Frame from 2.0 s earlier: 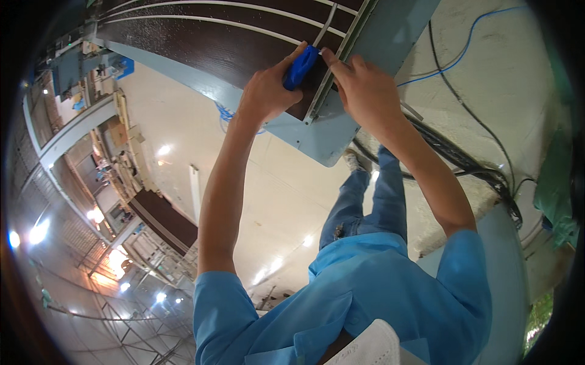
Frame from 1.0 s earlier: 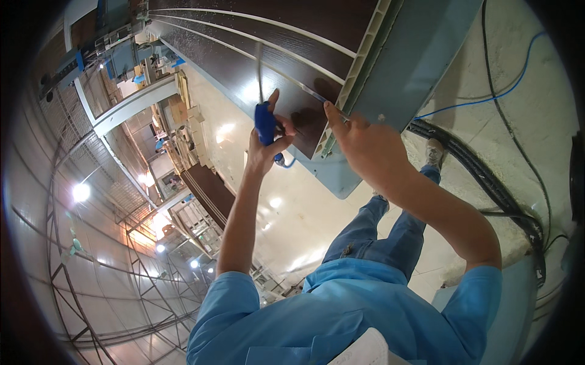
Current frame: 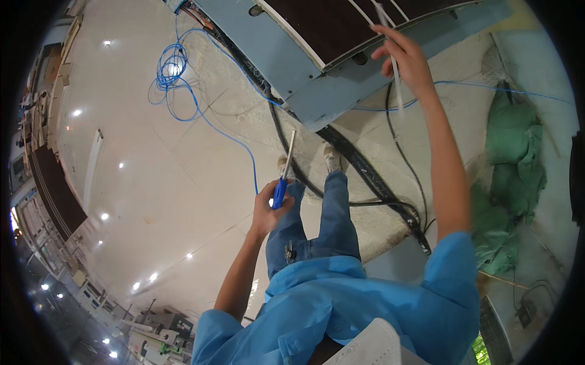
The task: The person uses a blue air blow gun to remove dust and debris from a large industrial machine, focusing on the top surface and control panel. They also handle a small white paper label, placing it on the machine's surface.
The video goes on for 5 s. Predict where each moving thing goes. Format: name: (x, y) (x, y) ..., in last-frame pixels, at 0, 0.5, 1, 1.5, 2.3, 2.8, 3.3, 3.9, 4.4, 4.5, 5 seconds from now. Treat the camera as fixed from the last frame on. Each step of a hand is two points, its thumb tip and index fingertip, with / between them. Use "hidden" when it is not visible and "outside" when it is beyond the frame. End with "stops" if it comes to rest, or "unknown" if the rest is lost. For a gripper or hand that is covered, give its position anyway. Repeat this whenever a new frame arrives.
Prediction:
blue air blow gun: (280, 192) (314, 181) (313, 186) (257, 209) (250, 211) (267, 217) stops
thin metal ruler: (395, 66) (369, 167) (381, 199) (363, 195) (363, 190) (389, 85) (390, 82) (395, 82) (404, 89) (404, 87) (401, 82)
left hand: (290, 200)/(290, 182) (328, 179)/(320, 178) (328, 193)/(327, 193) (270, 203)/(270, 197) (261, 205)/(261, 200) (279, 212)/(276, 206) (280, 211)/(278, 206) stops
right hand: (388, 41)/(376, 28) (389, 158)/(387, 157) (342, 198)/(340, 186) (334, 181)/(332, 169) (345, 167)/(345, 160) (395, 93)/(387, 91) (376, 44)/(375, 50) (377, 43)/(377, 49) (377, 42)/(378, 48) (377, 41)/(379, 48) (370, 35)/(373, 41)

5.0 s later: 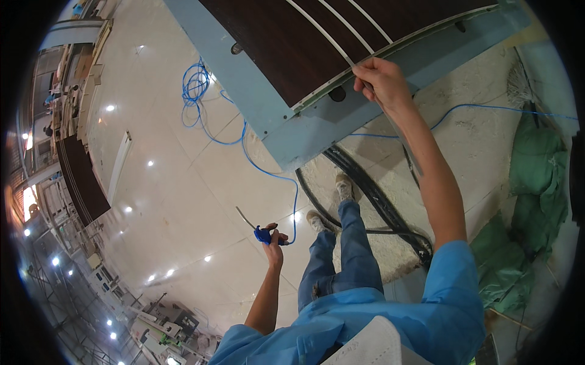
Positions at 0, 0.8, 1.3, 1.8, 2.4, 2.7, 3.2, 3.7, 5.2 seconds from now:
blue air blow gun: (263, 235) (330, 97) (336, 93) (335, 91) (332, 90) (333, 90) (339, 87) (289, 244) (212, 250)
thin metal ruler: (389, 118) (378, 105) (384, 112) (377, 109) (376, 110) (378, 110) (388, 114) (379, 63) (300, 294)
left hand: (276, 232)/(275, 226) (317, 112)/(334, 60) (315, 108)/(336, 62) (317, 104)/(332, 54) (312, 105)/(329, 53) (316, 105)/(329, 54) (320, 101)/(335, 48) (285, 252)/(292, 223) (215, 258)/(214, 251)
right hand: (354, 65)/(358, 72) (345, 60)/(356, 68) (356, 74)/(359, 88) (350, 69)/(352, 83) (345, 59)/(352, 81) (345, 63)/(355, 82) (349, 57)/(350, 74) (369, 52)/(375, 66) (300, 293)/(297, 297)

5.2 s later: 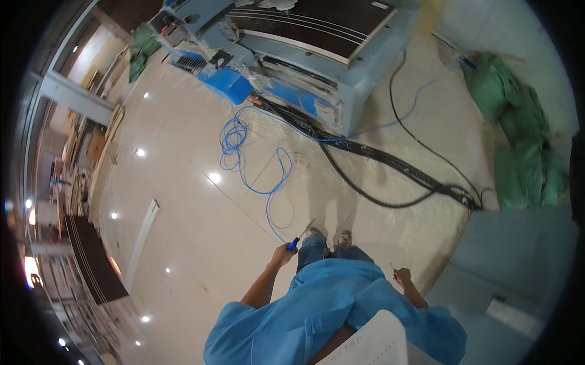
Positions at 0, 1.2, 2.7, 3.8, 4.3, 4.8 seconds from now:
blue air blow gun: (292, 245) (269, 265) (282, 219) (324, 107) (332, 89) (337, 97)
thin metal ruler: (395, 271) (358, 300) (360, 286) (396, 244) (407, 217) (401, 218)
left hand: (298, 250)/(294, 248) (271, 273)/(263, 269) (289, 225)/(281, 228) (334, 112)/(322, 128) (342, 91)/(331, 105) (346, 101)/(332, 113)
right hand: (394, 269)/(394, 275) (357, 298)/(356, 299) (358, 285)/(360, 280) (395, 243)/(395, 241) (406, 217)/(405, 217) (399, 212)/(399, 212)

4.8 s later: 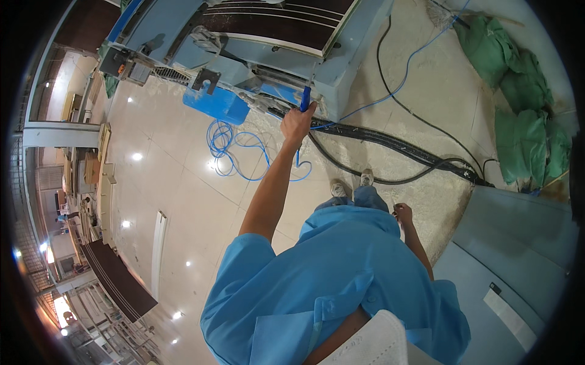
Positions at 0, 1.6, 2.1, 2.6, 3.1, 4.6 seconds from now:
blue air blow gun: (305, 99) (348, 124) (348, 94) (319, 53) (317, 42) (318, 21)
thin metal ruler: (396, 213) (409, 225) (410, 231) (427, 231) (428, 228) (421, 225)
left hand: (316, 104)/(303, 117) (355, 129)/(349, 148) (352, 99)/(346, 115) (322, 65)/(307, 77) (322, 54)/(303, 63) (323, 34)/(303, 27)
right hand: (394, 207)/(394, 206) (411, 226)/(410, 224) (405, 225)/(405, 221) (419, 226)/(417, 222) (423, 223)/(420, 220) (418, 221)/(416, 218)

